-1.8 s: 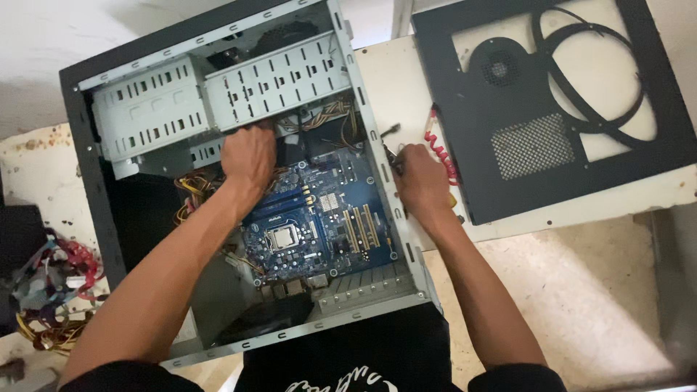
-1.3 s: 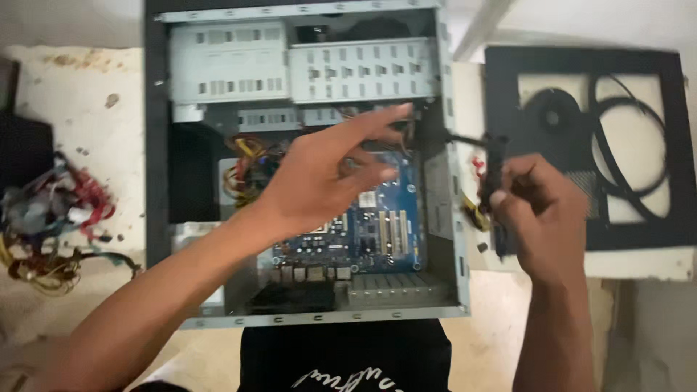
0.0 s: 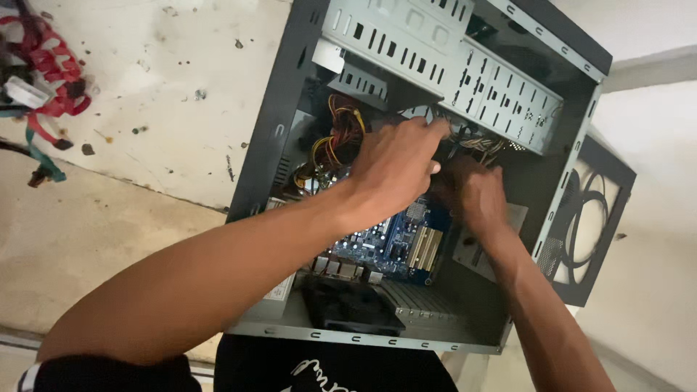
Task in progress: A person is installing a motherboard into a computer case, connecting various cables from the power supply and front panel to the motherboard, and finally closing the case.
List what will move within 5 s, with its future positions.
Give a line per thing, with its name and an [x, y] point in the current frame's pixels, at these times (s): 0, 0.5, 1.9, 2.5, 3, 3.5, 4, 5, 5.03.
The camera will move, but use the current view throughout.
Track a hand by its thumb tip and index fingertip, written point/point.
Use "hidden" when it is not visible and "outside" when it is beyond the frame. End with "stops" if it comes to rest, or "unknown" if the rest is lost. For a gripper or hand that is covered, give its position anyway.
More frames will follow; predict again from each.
black SATA cable: [446, 158] [448, 162] [474, 201] [479, 186] [514, 171] [474, 169] [466, 163] [450, 143] [452, 144]
left hand: [447, 156]/[442, 129] [443, 171]/[438, 140] [430, 237]/[487, 251] [481, 162]/[490, 125] [497, 199]/[535, 124] [487, 203]/[527, 112] [486, 188]/[524, 112] [474, 179]/[492, 118] [474, 178]/[492, 120]
right hand: [448, 170]/[448, 195] [454, 166]/[448, 189] [471, 188]/[475, 178] [449, 216]/[457, 220] [472, 190]/[498, 158] [458, 171]/[458, 180] [443, 180]/[449, 189] [436, 176]/[452, 186] [439, 174]/[454, 180]

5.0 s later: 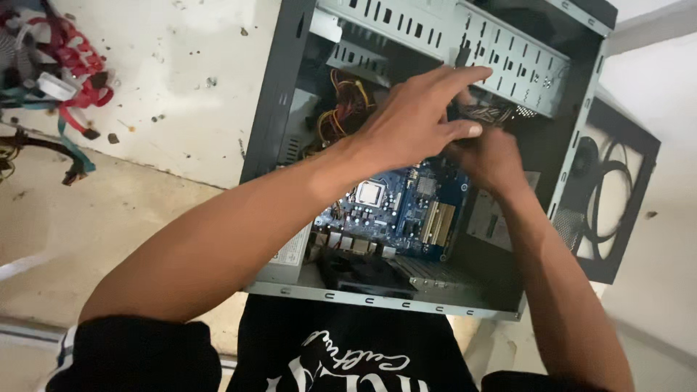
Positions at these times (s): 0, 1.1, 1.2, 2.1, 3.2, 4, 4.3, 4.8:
black SATA cable: [454, 107] [461, 119] [462, 117] [465, 129] [546, 145] hidden hidden hidden
red coiled SATA cable: hidden hidden hidden hidden [572, 206] [472, 178] [506, 160] [488, 122]
left hand: [475, 132]/[488, 69] [464, 128]/[472, 88] [463, 130]/[471, 92] [443, 142]/[455, 127] [506, 152]/[522, 142] [507, 114]/[499, 90] [499, 124]/[505, 108] [455, 110]/[481, 73]
right hand: [445, 143]/[460, 148] [485, 107]/[502, 103] [494, 99]/[503, 94] [508, 167]/[496, 157] [594, 193]/[602, 178] [495, 156]/[500, 116] [509, 126]/[517, 112] [486, 145]/[483, 149]

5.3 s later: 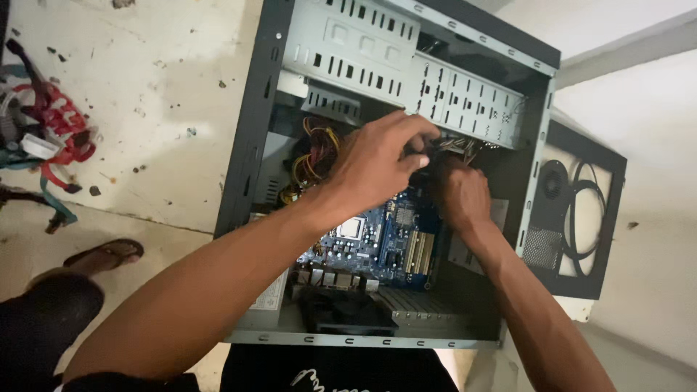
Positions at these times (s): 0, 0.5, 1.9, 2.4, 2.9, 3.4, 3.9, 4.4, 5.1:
red coiled SATA cable: hidden hidden [455, 177] [450, 156] stops
left hand: [425, 154]/[435, 131] [431, 173]/[431, 172] [450, 156]/[439, 179] [439, 139]/[437, 135] [436, 139]/[436, 133] [440, 136]/[439, 133] stops
right hand: [442, 168]/[442, 184] [465, 204]/[456, 202] [467, 188]/[460, 189] [456, 180]/[452, 187] [446, 188]/[443, 179] [439, 187]/[441, 178] [443, 183]/[446, 182] [437, 185]/[437, 186] [431, 184]/[437, 188]

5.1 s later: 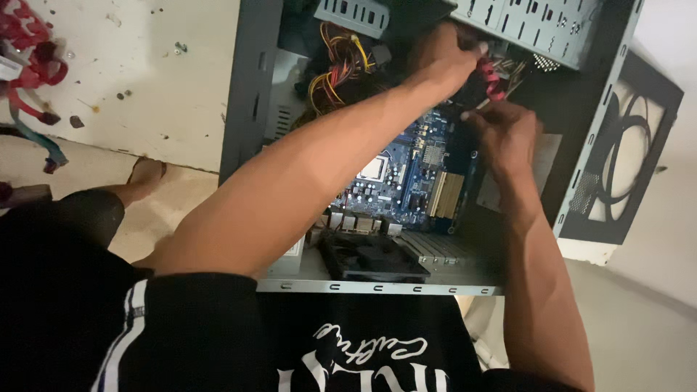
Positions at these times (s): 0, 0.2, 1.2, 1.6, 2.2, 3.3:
left hand: [486, 46]/[478, 49] [484, 48]/[484, 49] [483, 63]/[487, 41] [455, 73]/[467, 66] [435, 108]/[433, 107] [419, 126]/[419, 133]
right hand: [465, 116]/[472, 119] [468, 119]/[471, 117] [496, 88]/[498, 84] [492, 96]/[505, 84] [486, 119]/[487, 112] [565, 249]/[567, 248]

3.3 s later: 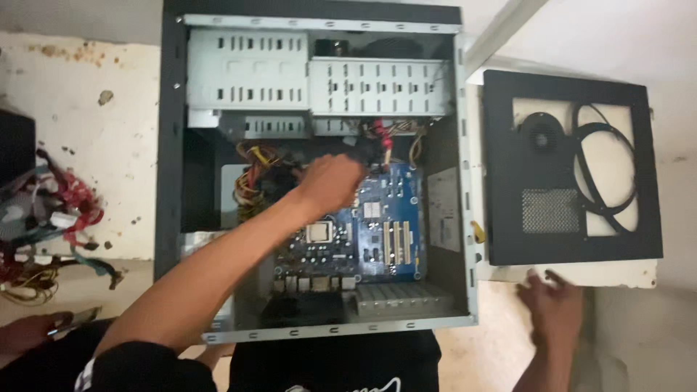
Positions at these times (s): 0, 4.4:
black windowed case side panel: [570, 167] [352, 166]
left hand: [342, 189]/[341, 194] [169, 229]/[174, 217]

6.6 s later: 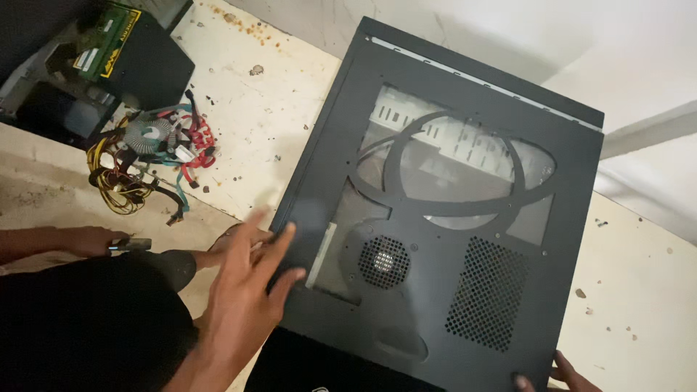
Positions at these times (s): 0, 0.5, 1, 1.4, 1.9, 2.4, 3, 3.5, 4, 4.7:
black windowed case side panel: [438, 221] [438, 215] [430, 216] [437, 214] [439, 237] [432, 221] [437, 217] [435, 211] [440, 210] [417, 213]
left hand: [301, 279]/[296, 231] [304, 331]/[313, 266] [295, 322]/[296, 293] [292, 256]/[276, 215] [293, 263]/[283, 226] [292, 253]/[281, 217] [290, 329]/[304, 266] [302, 343]/[316, 246] [322, 257]/[333, 202] [378, 92]/[374, 49]

